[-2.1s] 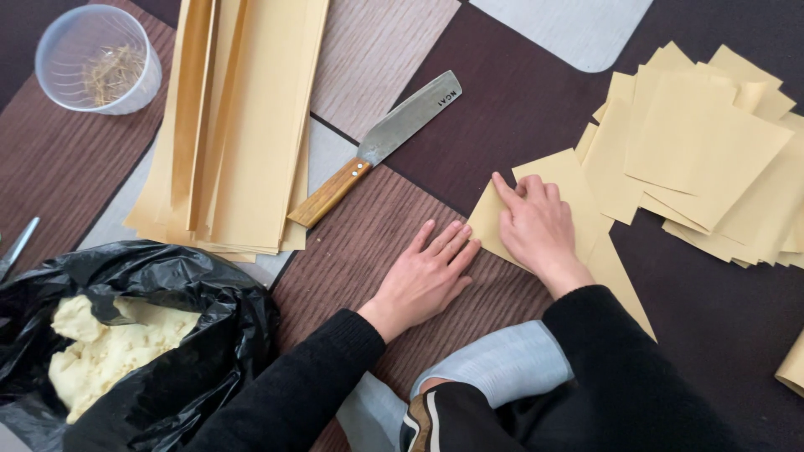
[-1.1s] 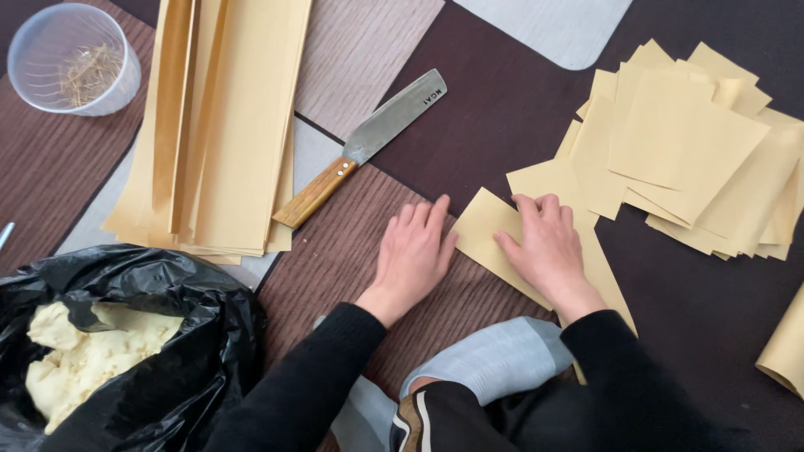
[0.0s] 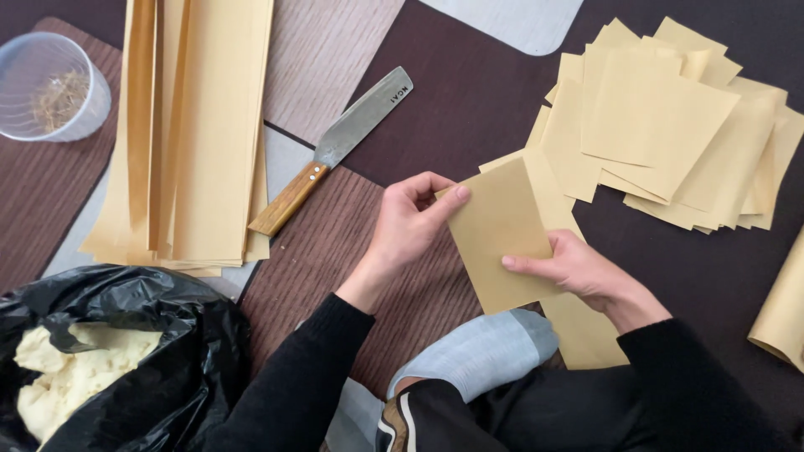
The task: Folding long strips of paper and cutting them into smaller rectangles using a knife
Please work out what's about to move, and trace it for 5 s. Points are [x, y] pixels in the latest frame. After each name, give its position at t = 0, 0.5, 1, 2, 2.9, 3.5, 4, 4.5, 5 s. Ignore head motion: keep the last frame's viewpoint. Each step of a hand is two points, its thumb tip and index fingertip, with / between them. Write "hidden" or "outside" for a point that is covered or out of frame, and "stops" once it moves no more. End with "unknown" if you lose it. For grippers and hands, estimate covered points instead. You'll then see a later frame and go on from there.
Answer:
knife with wooden handle: [330, 152] [327, 151] [384, 160] [430, 195] [422, 195] stops
folded tan paper: [500, 236] [568, 232] [586, 217] [597, 212] stops
left hand: [467, 192]/[462, 192] [316, 186]/[287, 154] [375, 194]/[348, 186] [394, 230]/[379, 199] stops
right hand: [508, 268]/[511, 263] [579, 252]/[553, 242] [592, 241]/[573, 232] [605, 235]/[595, 219] stops

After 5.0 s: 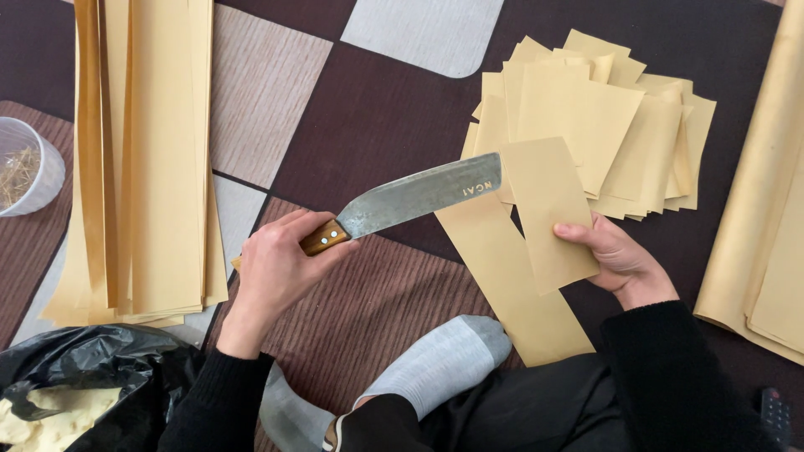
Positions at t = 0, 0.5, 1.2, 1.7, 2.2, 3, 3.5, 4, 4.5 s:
knife with wooden handle: [366, 212] [366, 212] [381, 219] [415, 221] [377, 216] [372, 214] [414, 224] [346, 211] [397, 214]
folded tan paper: [548, 215] [549, 215] [534, 222] [478, 245] [500, 234] [494, 234] [479, 242] [493, 227] [482, 239]
left hand: [346, 249]/[330, 221] [347, 249]/[331, 220] [361, 254]/[346, 226] [396, 253]/[379, 224] [356, 249]/[343, 221] [353, 245]/[340, 218] [395, 253]/[383, 220] [328, 243]/[314, 209] [376, 244]/[365, 213]
right hand: [563, 231]/[552, 217] [564, 232]/[552, 218] [545, 241]/[538, 231] [486, 269]/[489, 264] [507, 256]/[508, 248] [503, 255]/[503, 246] [488, 265]/[488, 254] [499, 248]/[500, 239] [493, 262]/[493, 251]

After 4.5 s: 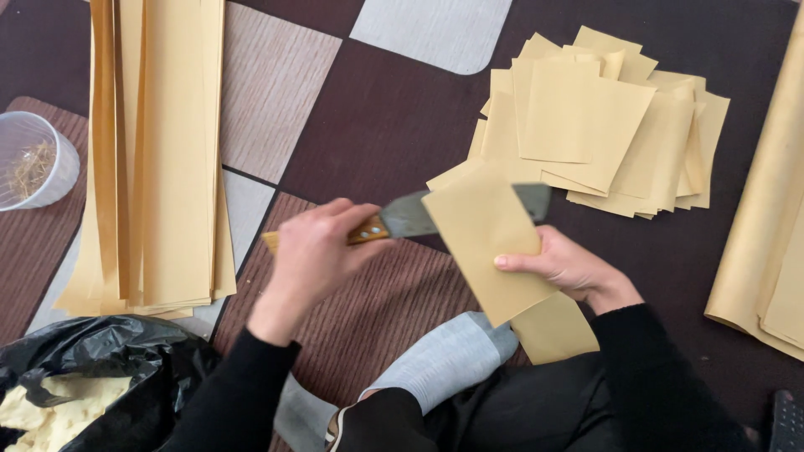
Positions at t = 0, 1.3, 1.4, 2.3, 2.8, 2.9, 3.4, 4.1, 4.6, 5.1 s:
knife with wooden handle: [406, 217] [414, 225] [425, 226] [415, 219] [387, 218] [408, 222] [377, 215] [326, 177] [344, 167] [344, 167]
folded tan paper: [490, 244] [486, 247] [483, 250] [483, 258] [490, 251] [488, 256] [485, 266] [525, 204] [642, 154] [634, 143]
left hand: [384, 246]/[373, 215] [389, 254]/[381, 222] [402, 251]/[395, 220] [394, 246]/[388, 212] [366, 248]/[358, 216] [382, 253]/[376, 217] [353, 245]/[346, 209] [322, 212]/[303, 190] [372, 206]/[368, 177] [464, 240]/[472, 209]
right hand: [501, 267]/[500, 256] [497, 268]/[500, 262] [493, 272]/[498, 264] [493, 276]/[496, 268] [501, 275]/[504, 269] [499, 277]/[503, 268] [500, 284]/[501, 276] [530, 227]/[533, 218] [673, 180]/[723, 176] [517, 249]/[539, 217]

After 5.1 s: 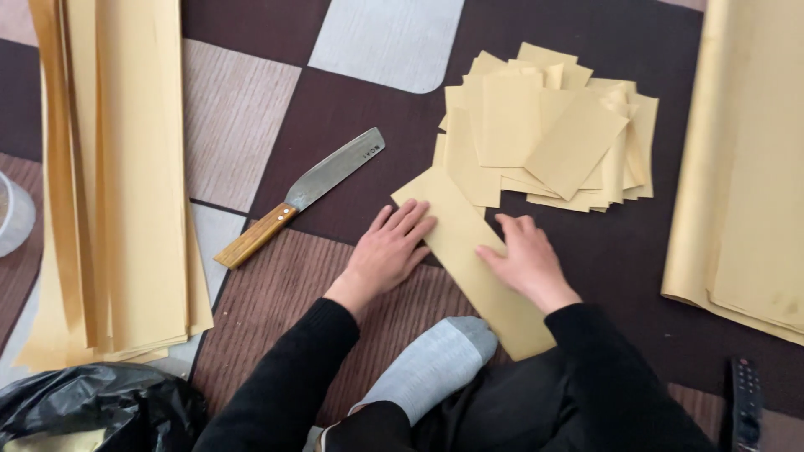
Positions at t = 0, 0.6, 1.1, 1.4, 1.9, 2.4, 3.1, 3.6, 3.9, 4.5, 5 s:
tan paper strip: [477, 261] [463, 228] [369, 199] [369, 223] [411, 233] [413, 233] stops
left hand: [428, 251]/[432, 219] [412, 221]/[411, 216] [300, 167]/[307, 168] [326, 202]/[313, 164] [430, 269]/[424, 222] [421, 258]/[415, 216] [380, 245]/[380, 213] [382, 245]/[381, 211] [379, 244]/[380, 211] [382, 244]/[380, 209] [378, 263]/[376, 223]
right hand: [481, 253]/[499, 220] [488, 226]/[489, 216] [474, 259]/[474, 255] [461, 235]/[461, 239] [465, 232]/[460, 239] [462, 234]/[463, 242] [465, 234]/[466, 242] [465, 232]/[468, 241] [470, 233]/[474, 239] [393, 235]/[375, 206] [391, 231]/[380, 203]

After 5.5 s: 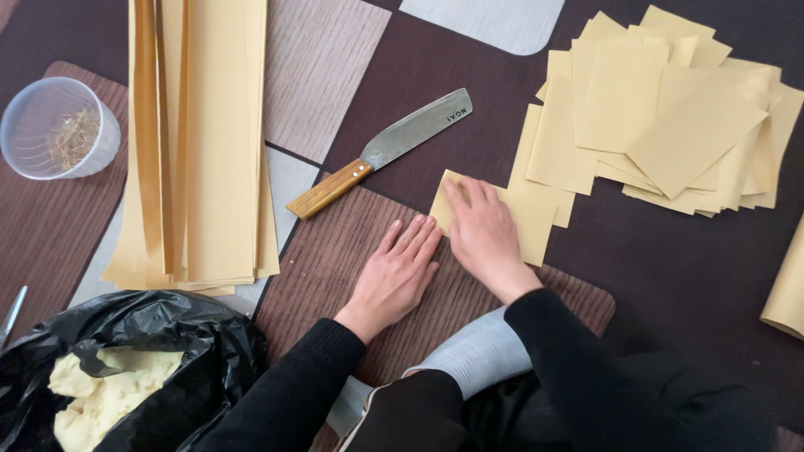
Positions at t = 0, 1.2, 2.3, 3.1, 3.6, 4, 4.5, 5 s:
knife with wooden handle: [379, 152] [379, 152] [379, 152] [379, 152] [370, 158] [408, 179] stops
tan paper strip: [491, 218] [497, 218] [502, 218] [533, 229] [567, 199] [582, 194] stops
left hand: [436, 264]/[438, 226] [439, 240]/[448, 205] [458, 209]/[452, 211] [411, 182]/[396, 158] [355, 195]/[334, 164] [388, 214]/[363, 189] stops
right hand: [463, 220]/[446, 183] [457, 207]/[448, 173] [488, 215]/[522, 158] [537, 247]/[534, 242] [574, 213]/[564, 207] [590, 208]/[580, 201] [586, 207]/[576, 199] [582, 208]/[575, 205]

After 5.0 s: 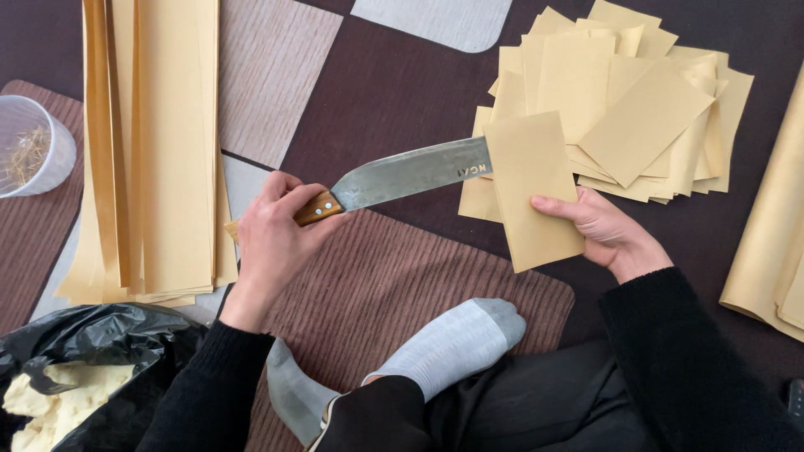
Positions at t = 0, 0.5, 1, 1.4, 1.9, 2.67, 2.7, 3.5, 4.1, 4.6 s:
knife with wooden handle: [363, 185] [418, 180] [357, 177] [415, 184] [363, 172] [355, 165] [356, 166] [351, 170] [401, 174] [416, 177]
tan paper strip: [535, 191] [490, 213] [512, 202] [493, 215] [526, 198] [526, 196] [524, 196] [511, 202] [490, 218] [488, 215]
left hand: [346, 221]/[324, 196] [393, 211]/[378, 184] [335, 210]/[318, 179] [387, 212]/[375, 183] [340, 205]/[324, 174] [336, 200]/[320, 166] [336, 200]/[319, 166] [331, 205]/[313, 171] [370, 202]/[359, 170] [385, 206]/[376, 174]
right hand: [541, 203]/[535, 201] [490, 228]/[490, 226] [508, 217]/[513, 215] [492, 231]/[495, 228] [525, 214]/[528, 213] [525, 214]/[528, 211] [526, 213]/[528, 211] [515, 221]/[517, 217] [493, 233]/[498, 232] [492, 233]/[495, 228]

